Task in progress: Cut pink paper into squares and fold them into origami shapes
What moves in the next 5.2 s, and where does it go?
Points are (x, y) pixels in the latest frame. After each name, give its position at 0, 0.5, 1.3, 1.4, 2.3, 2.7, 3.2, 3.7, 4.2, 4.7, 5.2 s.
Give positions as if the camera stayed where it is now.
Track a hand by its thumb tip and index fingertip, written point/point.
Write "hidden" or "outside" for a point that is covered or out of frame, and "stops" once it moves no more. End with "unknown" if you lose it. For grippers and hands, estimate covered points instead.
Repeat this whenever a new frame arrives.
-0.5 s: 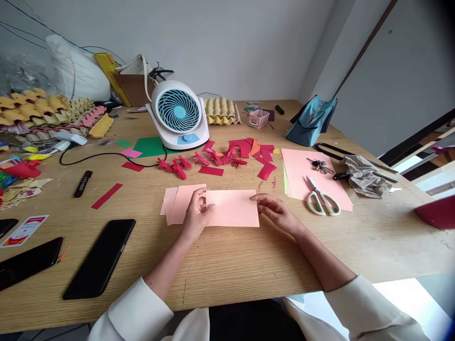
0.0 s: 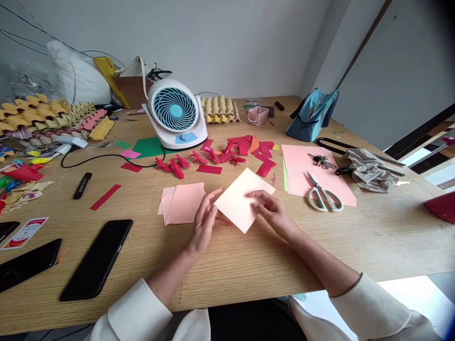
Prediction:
pink rectangular paper sheet: (244, 200) (251, 227) (235, 217) (235, 217) (236, 217) (236, 228) (232, 229) (234, 230) (236, 229) (236, 223) (242, 215)
left hand: (219, 207)/(220, 191) (237, 235)/(242, 237) (242, 233)/(241, 235) (244, 236)/(242, 237) (237, 205)/(248, 203) (232, 207)/(236, 205) (234, 211)/(233, 212) (236, 213)/(242, 216) (240, 215)/(239, 220) (237, 208)/(233, 214) (237, 209)/(234, 214)
right hand: (252, 204)/(246, 199) (254, 217)/(248, 213) (261, 239)/(253, 233) (261, 238)/(256, 235) (254, 221)/(255, 218) (256, 225)/(251, 223) (256, 234)/(248, 233) (253, 225)/(256, 222) (252, 219)/(257, 218) (255, 211)/(259, 208) (259, 203)/(256, 200)

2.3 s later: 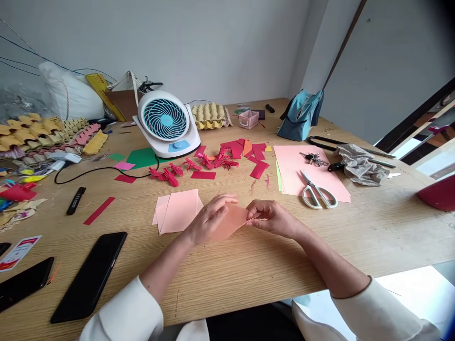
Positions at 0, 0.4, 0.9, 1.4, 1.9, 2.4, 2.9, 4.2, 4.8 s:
pink rectangular paper sheet: (229, 222) (230, 233) (227, 235) (228, 235) (230, 234) (229, 228) (235, 220) stops
left hand: (228, 210)/(240, 207) (226, 212)/(229, 210) (228, 216)/(227, 216) (230, 218)/(236, 220) (234, 220)/(233, 225) (230, 213)/(226, 219) (229, 214)/(227, 219) stops
right hand: (247, 224)/(249, 221) (249, 228)/(244, 227) (251, 238)/(243, 237) (246, 229)/(250, 226) (245, 223)/(251, 221) (248, 214)/(253, 211) (250, 206)/(249, 204) (255, 201)/(255, 203) (255, 201)/(255, 204)

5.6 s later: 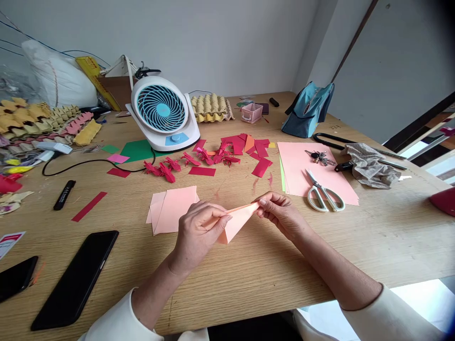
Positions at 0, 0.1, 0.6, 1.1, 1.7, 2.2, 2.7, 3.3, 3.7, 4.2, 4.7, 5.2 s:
pink rectangular paper sheet: (237, 221) (235, 220) (230, 222) (230, 223) (229, 225) (226, 232) (226, 237) (223, 230) stops
left hand: (227, 216)/(227, 221) (226, 214)/(225, 220) (224, 213)/(221, 218) (222, 213)/(219, 218) (223, 215)/(220, 209) (221, 218)/(221, 219) (224, 222)/(226, 224) (236, 247)/(244, 233) (233, 251)/(242, 234) stops
right hand: (260, 201)/(260, 206) (259, 201)/(260, 206) (253, 207)/(257, 209) (253, 210)/(254, 211) (254, 213)/(252, 214) (253, 219)/(246, 222) (254, 224)/(244, 230) (256, 228)/(250, 238) (253, 228)/(252, 238) (251, 228)/(251, 235) (251, 230)/(245, 236) (250, 230)/(242, 234)

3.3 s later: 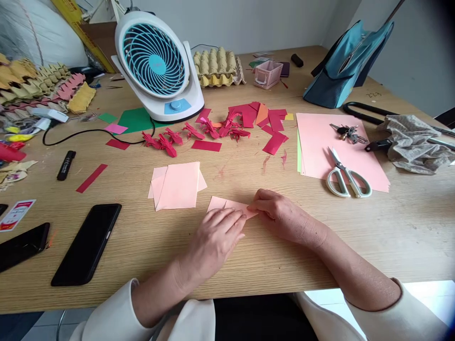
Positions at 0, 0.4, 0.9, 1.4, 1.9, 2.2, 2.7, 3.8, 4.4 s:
left hand: (240, 228)/(250, 215) (237, 232)/(247, 216) (233, 232)/(251, 217) (232, 232)/(250, 216) (233, 232)/(251, 217) (234, 232)/(251, 217) (234, 232)/(251, 216) (253, 239)/(252, 212) (258, 242)/(256, 213)
right hand: (263, 210)/(256, 219) (261, 210)/(258, 220) (258, 209)/(257, 217) (258, 212)/(251, 218) (257, 212)/(248, 215) (257, 211)/(249, 217) (257, 212)/(249, 218) (261, 234)/(250, 213) (258, 233)/(258, 213)

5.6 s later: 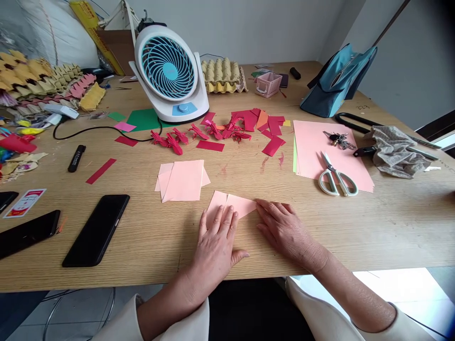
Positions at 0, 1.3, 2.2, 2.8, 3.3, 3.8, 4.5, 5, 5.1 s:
pink rectangular paper sheet: (229, 207) (230, 207) (236, 206) (241, 194) (230, 174) (231, 174) (220, 169) stops
left hand: (249, 250)/(238, 215) (230, 260)/(225, 222) (225, 215)/(217, 200) (232, 197)/(232, 181) (225, 179)/(221, 185) (216, 171)/(215, 179) (230, 184)/(226, 185) (212, 169)/(209, 178) (207, 167)/(205, 176)
right hand: (260, 224)/(254, 206) (257, 226)/(260, 203) (255, 217)/(252, 200) (245, 202)/(249, 202) (228, 187)/(228, 183) (228, 190)/(238, 194) (229, 190)/(240, 195) (228, 192)/(240, 197) (229, 193)/(240, 199)

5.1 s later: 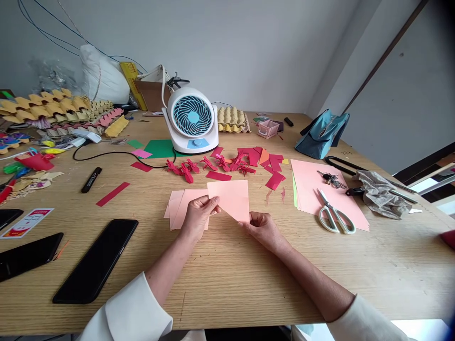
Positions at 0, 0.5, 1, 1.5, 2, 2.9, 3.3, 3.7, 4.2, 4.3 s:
pink rectangular paper sheet: (232, 198) (235, 208) (244, 217) (243, 210) (232, 202) (218, 195) (211, 192) (216, 196) stops
white-handled scissors: (333, 214) (333, 214) (333, 214) (333, 214) (325, 204) (265, 201) (255, 225) (254, 231) stops
left hand: (222, 198)/(219, 206) (225, 201)/(222, 210) (228, 202)/(228, 206) (235, 212)/(237, 213) (223, 204)/(229, 204) (215, 198)/(217, 190) (207, 195)/(207, 182) (213, 198)/(213, 183) (216, 200)/(217, 185) (216, 200)/(217, 185)
right hand: (239, 224)/(249, 231) (242, 224)/(244, 226) (246, 217)/(244, 216) (250, 212)/(245, 214) (308, 204)/(311, 202) (258, 210)/(261, 215) (247, 229)/(251, 237) (245, 236)/(254, 244) stops

